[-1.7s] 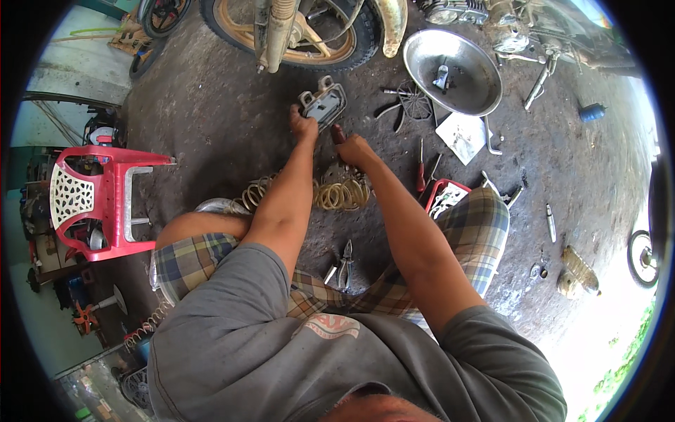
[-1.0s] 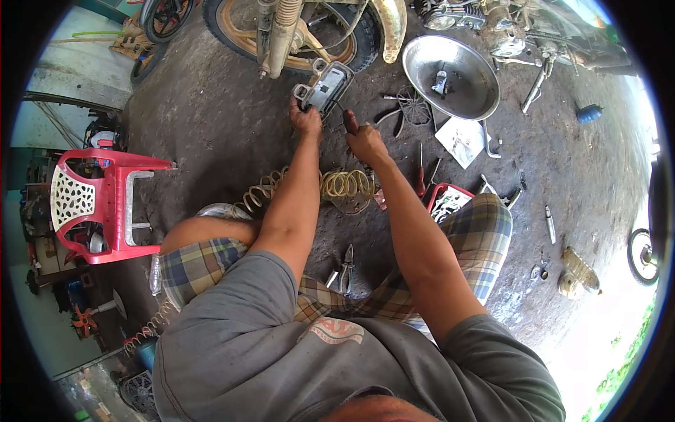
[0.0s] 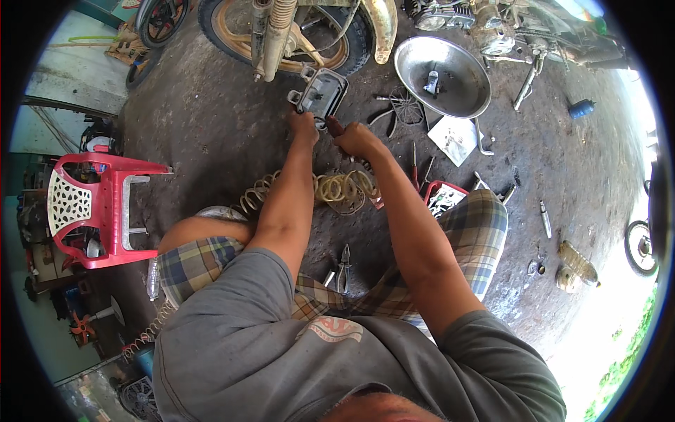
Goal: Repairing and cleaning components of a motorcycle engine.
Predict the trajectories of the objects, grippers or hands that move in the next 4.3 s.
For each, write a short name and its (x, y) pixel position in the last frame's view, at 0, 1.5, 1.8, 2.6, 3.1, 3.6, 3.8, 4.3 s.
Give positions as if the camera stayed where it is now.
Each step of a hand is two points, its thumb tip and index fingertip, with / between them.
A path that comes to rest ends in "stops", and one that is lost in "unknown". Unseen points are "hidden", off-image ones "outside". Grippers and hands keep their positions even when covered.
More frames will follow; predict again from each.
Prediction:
grey metal engine cover: (322, 94) (312, 98) (314, 109) stops
red air blow gun: (335, 128) (383, 101) (391, 99) (424, 134) (384, 115) (355, 116) (343, 125) (342, 125)
yellow coiled air hose: (337, 187) (337, 171) (347, 166) (396, 177) (367, 170) (338, 178) (335, 175) (352, 178)
bunch of black rubber seals: (406, 108) (406, 108) (406, 108) (392, 109) (354, 99) (304, 104) (302, 107) (306, 113)
left hand: (310, 113)/(300, 94) (316, 116)/(313, 112) (317, 124)/(307, 124) (405, 137)/(398, 107) (349, 97)/(346, 100) (299, 94)/(304, 93) (304, 98)/(312, 96) (306, 104)/(320, 98)
right hand: (336, 141)/(346, 150) (373, 108)/(382, 119) (381, 109)/(391, 112) (412, 136)/(419, 148) (376, 125)/(384, 133) (348, 131)/(359, 135) (346, 135)/(356, 142) (344, 139)/(354, 143)

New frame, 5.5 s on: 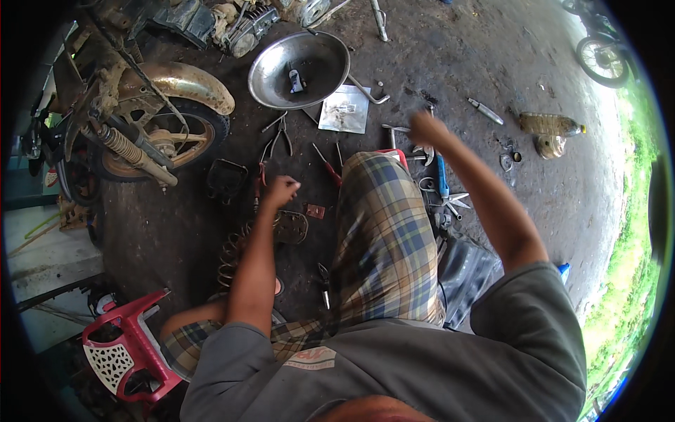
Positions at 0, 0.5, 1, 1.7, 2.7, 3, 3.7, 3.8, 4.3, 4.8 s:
red-handled screwdriver: (330, 170) (330, 170) (311, 162) (283, 139) (297, 93) (308, 75) (264, 61) (263, 62) (247, 60) (239, 50)
red basket of gaskets: (391, 156) (372, 166) (400, 97) (416, 68) stops
left hand: (299, 183)/(298, 186) (337, 173)/(326, 177) (315, 165)/(308, 173) (283, 143)/(277, 150) (294, 97)/(292, 108) (300, 86)/(305, 90) (260, 71)/(268, 72) (262, 73)/(267, 72) (219, 57)/(231, 63) (203, 56)/(198, 50)
right hand: (409, 134)/(413, 134) (411, 188)/(409, 188) (420, 110)/(425, 115) (443, 184)/(448, 179) (447, 215)/(452, 220) (430, 257)/(426, 245) (406, 136)/(416, 140) (393, 107)/(399, 113) (246, 74)/(246, 73) (237, 62)/(233, 60)

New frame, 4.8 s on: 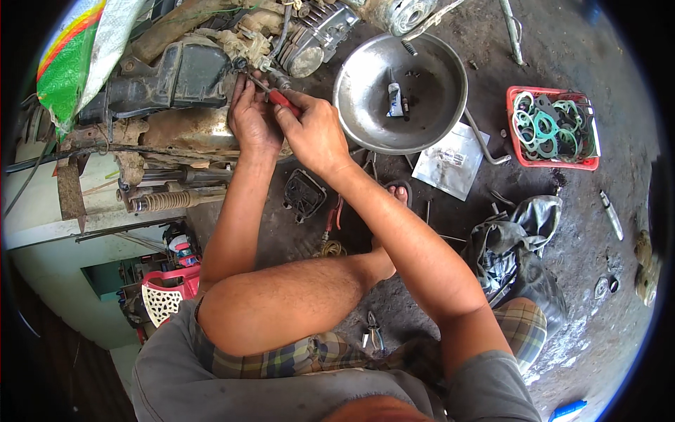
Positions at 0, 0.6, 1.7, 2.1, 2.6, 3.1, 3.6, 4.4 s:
red-handled screwdriver: (277, 98) (272, 106) (272, 102) (301, 138) (371, 125) (471, 148) (454, 125) (379, 107)
left hand: (249, 83)/(247, 70) (242, 82)/(247, 72) (250, 84)/(252, 75) (271, 113)/(286, 114) (349, 99)/(338, 73) (359, 102)/(380, 97) (393, 102)/(404, 92) (329, 108)/(336, 97)
right hand: (283, 109)/(285, 96) (281, 102)/(270, 112) (277, 118)/(287, 107) (297, 147)/(310, 142) (356, 119)/(364, 124) (461, 154)/(467, 165) (438, 129)/(442, 129) (370, 113)/(373, 102)

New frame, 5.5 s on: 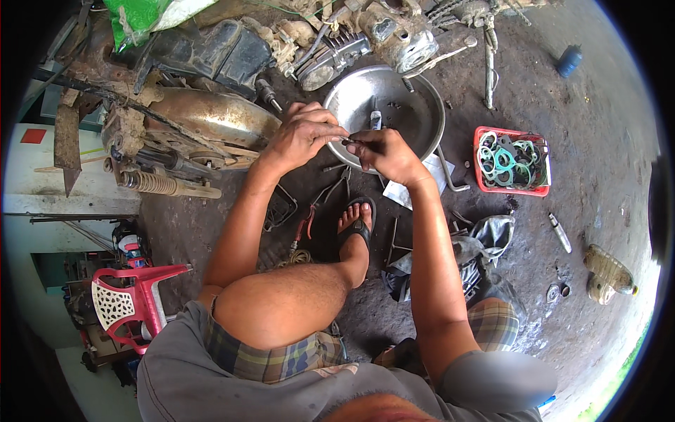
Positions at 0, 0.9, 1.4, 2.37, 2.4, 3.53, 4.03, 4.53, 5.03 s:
red-handled screwdriver: (356, 146) (304, 116) (295, 109) (292, 107) (294, 109) (281, 119) (291, 121) (282, 113) (290, 121)
left hand: (336, 136)/(343, 133) (275, 81)/(271, 73) (266, 79)/(264, 75) (260, 75)/(266, 71) (260, 75)/(265, 71) (263, 81)/(260, 73) (264, 82)/(259, 73) (259, 81)/(258, 74) (254, 77)/(255, 70)
right hand: (353, 148)/(353, 147) (307, 126)/(305, 107) (304, 117)/(290, 112) (302, 108)/(307, 91) (303, 110)/(301, 98) (283, 131)/(287, 105) (291, 130)/(286, 107) (284, 130)/(287, 106) (295, 117)/(287, 101)

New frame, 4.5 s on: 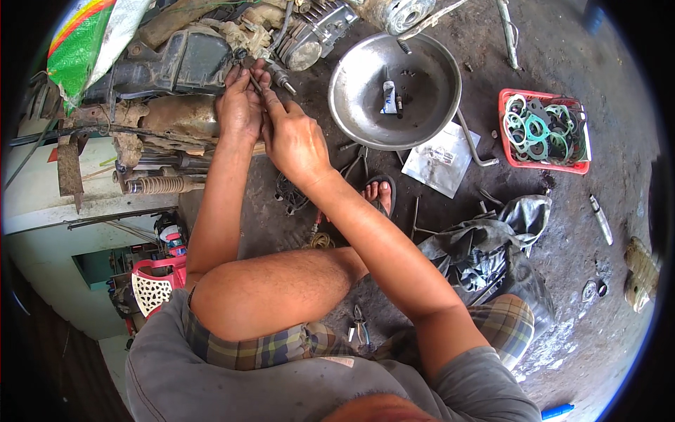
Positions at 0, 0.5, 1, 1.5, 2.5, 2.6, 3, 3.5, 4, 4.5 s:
red-handled screwdriver: (265, 100) (272, 107) (268, 111) (265, 110) (260, 113) (258, 103) (287, 99) (266, 97) (275, 87) (273, 78)
left hand: (245, 72)/(244, 65) (239, 69)/(240, 61) (215, 64)/(231, 55) (220, 58)/(233, 50) (225, 57)/(234, 46) (225, 55)/(235, 46) (226, 60)/(234, 51) (222, 56)/(233, 48) (220, 64)/(238, 56) (220, 68)/(237, 58)
right hand: (268, 117)/(270, 92) (275, 103)/(268, 87) (271, 103)/(265, 85) (273, 98)/(262, 92) (265, 104)/(262, 90) (254, 111)/(253, 87) (289, 79)/(279, 81) (274, 119)/(275, 84) (282, 109)/(280, 80) (281, 95)/(277, 73)

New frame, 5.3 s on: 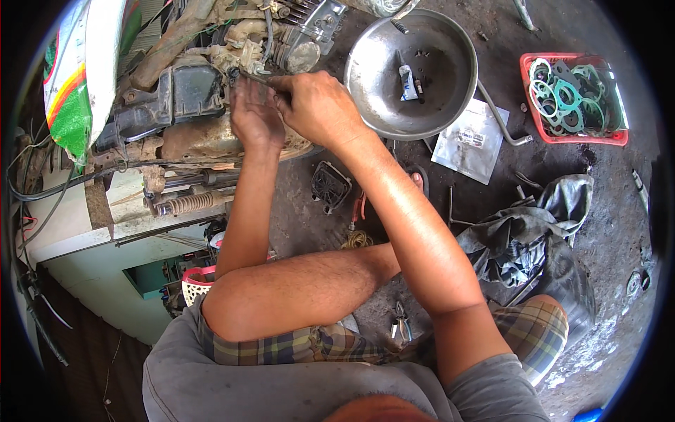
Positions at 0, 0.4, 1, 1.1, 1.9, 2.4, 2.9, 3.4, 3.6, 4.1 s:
yellow coiled air hose: (358, 239) (358, 239) (358, 239) (358, 239) (358, 239) (358, 239) (358, 239) (358, 239) (358, 239) (323, 249)
red-handled screwdriver: (274, 87) (271, 84) (253, 87) (251, 87) (257, 89) (256, 73) (268, 74) (343, 130) (363, 151) (363, 160)
left hand: (243, 90)/(251, 75) (218, 85)/(239, 67) (251, 89)/(251, 73) (249, 86)/(254, 69) (247, 84)/(253, 68) (257, 82)/(258, 68) (287, 82)/(253, 67) (354, 203)/(349, 196) (366, 223)/(359, 220) (352, 215)/(350, 206)
right hand: (282, 97)/(278, 86) (278, 92)/(275, 81) (261, 113)/(264, 101) (261, 112)/(264, 101) (267, 118)/(265, 101) (265, 91)/(266, 74) (282, 81)/(275, 66) (343, 135)/(352, 127) (366, 156)/(373, 153) (344, 186)/(366, 183)

